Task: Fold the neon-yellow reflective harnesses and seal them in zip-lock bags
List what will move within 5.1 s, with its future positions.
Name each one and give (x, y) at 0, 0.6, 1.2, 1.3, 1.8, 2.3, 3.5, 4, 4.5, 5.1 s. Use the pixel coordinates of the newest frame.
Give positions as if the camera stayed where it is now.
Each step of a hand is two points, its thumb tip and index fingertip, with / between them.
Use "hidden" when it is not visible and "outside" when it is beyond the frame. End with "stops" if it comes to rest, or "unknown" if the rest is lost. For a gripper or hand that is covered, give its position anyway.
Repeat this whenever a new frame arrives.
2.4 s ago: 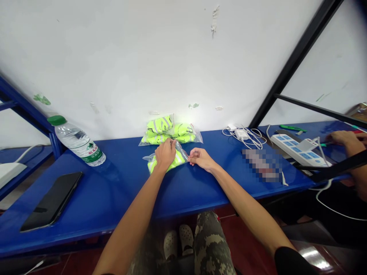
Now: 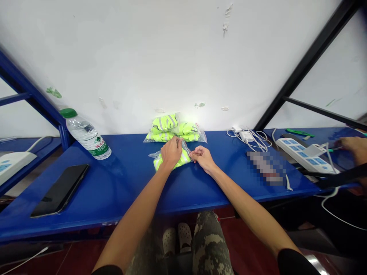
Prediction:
clear zip-lock bag: (173, 158) (174, 159) (174, 159) (175, 159) (177, 159) (174, 156) (176, 159) (178, 162) (178, 162) (181, 164)
neon-yellow reflective harness: (173, 160) (174, 160) (174, 160) (175, 160) (176, 161) (174, 158) (176, 161) (178, 164) stops
left hand: (182, 139)/(179, 141) (185, 141)/(182, 142) (185, 141)/(182, 142) (185, 141)/(183, 142) (188, 142)/(186, 142) (181, 138)/(179, 139) (185, 138)/(181, 139) (186, 142)/(186, 145) (186, 140)/(186, 145) (190, 145)/(191, 147)

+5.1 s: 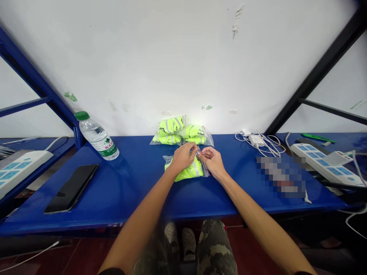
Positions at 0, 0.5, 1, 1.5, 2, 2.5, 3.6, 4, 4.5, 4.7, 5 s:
clear zip-lock bag: (187, 167) (188, 169) (188, 169) (188, 170) (187, 168) (185, 165) (182, 162) (180, 161) (179, 160) (181, 162) (184, 165)
neon-yellow reflective harness: (186, 169) (187, 171) (187, 171) (187, 171) (186, 169) (185, 167) (181, 164) (179, 162) (179, 162) (181, 164) (183, 167)
left hand: (197, 149)/(198, 150) (198, 150)/(199, 152) (198, 151)/(199, 152) (198, 151)/(199, 153) (196, 150)/(197, 151) (193, 147)/(194, 149) (187, 143)/(188, 145) (183, 142)/(184, 143) (183, 142)/(184, 144) (187, 143)/(188, 145) (191, 145)/(192, 147)
right hand: (197, 155)/(202, 153) (198, 154)/(205, 152) (200, 154)/(205, 152) (200, 154)/(204, 151) (200, 156)/(203, 152) (198, 158)/(201, 153) (196, 162)/(197, 155) (196, 163)/(196, 156) (195, 159)/(195, 159) (196, 157)/(197, 162) (197, 155)/(198, 160)

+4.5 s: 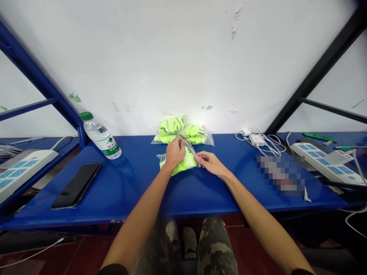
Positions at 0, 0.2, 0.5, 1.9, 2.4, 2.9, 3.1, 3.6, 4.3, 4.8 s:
clear zip-lock bag: (180, 159) (182, 161) (185, 164) (189, 166) (183, 166) (178, 170) (178, 171) (183, 171) (148, 161) (146, 163)
neon-yellow reflective harness: (179, 160) (181, 162) (184, 165) (188, 168) (181, 171) (175, 178) (175, 179) (182, 176) (224, 147) (206, 168)
left hand: (184, 141)/(185, 143) (188, 142)/(189, 144) (192, 144)/(193, 146) (198, 158)/(191, 159) (203, 163)/(198, 168) (193, 169)/(189, 180) (192, 170)/(186, 180) (169, 159)/(166, 156) (127, 159)/(128, 157) (198, 153)/(196, 154)
right hand: (195, 158)/(195, 158) (196, 155)/(198, 161) (197, 154)/(198, 158) (202, 160)/(202, 158) (202, 169)/(203, 163) (194, 178)/(199, 164) (197, 176)/(202, 167) (193, 177)/(192, 173) (242, 137)/(242, 137) (207, 182)/(200, 181)

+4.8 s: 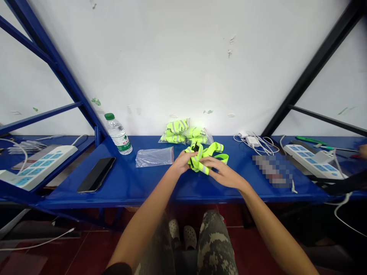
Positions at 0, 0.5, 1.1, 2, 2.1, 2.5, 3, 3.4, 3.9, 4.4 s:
neon-yellow reflective harness: (205, 157) (210, 155) (212, 156) (219, 154) (219, 154) (225, 153) stops
clear zip-lock bag: (197, 132) (197, 132) (197, 132) (197, 132) (197, 133) (194, 136) (201, 151) (202, 152) (207, 149) (216, 161)
neon-yellow reflective harness: (196, 132) (196, 132) (196, 132) (196, 132) (196, 133) (193, 136) (200, 148) (200, 149) (205, 148) (213, 158)
left hand: (199, 148)/(197, 150) (207, 153)/(192, 141) (206, 152)/(194, 145) (217, 162)/(214, 150) (217, 163)/(216, 152) (198, 142)/(196, 146) (204, 150)/(202, 159) (209, 159)/(203, 164) (199, 151)/(198, 158) (206, 153)/(204, 154)
right hand: (206, 169)/(201, 170) (206, 154)/(207, 153) (209, 157)/(209, 153) (212, 134)/(211, 133) unknown

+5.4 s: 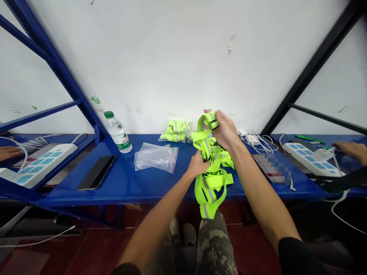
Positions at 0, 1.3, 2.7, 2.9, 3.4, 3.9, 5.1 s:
neon-yellow reflective harness: (208, 164) (204, 154) (211, 149) (212, 148) (215, 140) stops
clear zip-lock bag: (199, 136) (199, 136) (199, 136) (202, 123) (209, 136) (214, 156) (217, 157)
neon-yellow reflective harness: (198, 136) (198, 136) (198, 136) (200, 126) (208, 136) (213, 157) (218, 158)
left hand: (213, 163)/(208, 153) (202, 139)/(198, 140) (222, 165)/(211, 143) (219, 160)/(212, 143) (203, 146)/(203, 151) (210, 148)/(209, 154) (213, 149)/(214, 150)
right hand: (218, 112)/(211, 114) (201, 151)/(208, 145) (209, 135)/(210, 133) (208, 122)/(208, 119) (211, 133)/(213, 128) (207, 160)/(210, 152) (223, 154)/(221, 154)

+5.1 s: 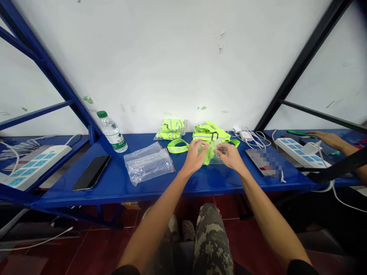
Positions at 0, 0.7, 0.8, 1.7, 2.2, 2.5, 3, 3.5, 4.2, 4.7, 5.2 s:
clear zip-lock bag: (150, 167) (150, 167) (150, 167) (150, 167) (150, 167) (150, 167) (150, 167) (150, 167) (150, 167) (145, 160) (141, 159)
clear zip-lock bag: (211, 154) (151, 152) (149, 155) (149, 155) (149, 155) (149, 155) (149, 155) (149, 155) (149, 155) (144, 152) (139, 153)
neon-yellow reflective harness: (208, 154) (212, 142) (209, 143) (204, 150) (208, 161) (207, 161) (207, 161) (206, 161) (200, 152) (209, 137) hidden
left hand: (206, 146)/(208, 147) (139, 140)/(128, 139) (162, 137)/(157, 136) (196, 140)/(194, 129) (197, 137)/(198, 132) (198, 138)/(196, 132) (197, 138)/(193, 131) (195, 139)/(193, 128) (188, 130)/(187, 128) (158, 164)/(160, 152) (153, 162)/(153, 158)
right hand: (216, 150)/(215, 151) (225, 133)/(227, 134) (222, 129)/(222, 131) (211, 139)/(213, 134) (205, 144)/(198, 139) (205, 146)/(198, 137) (208, 146)/(202, 134) (207, 145)/(200, 135) (206, 143)/(202, 135) (190, 146)/(190, 136) unknown

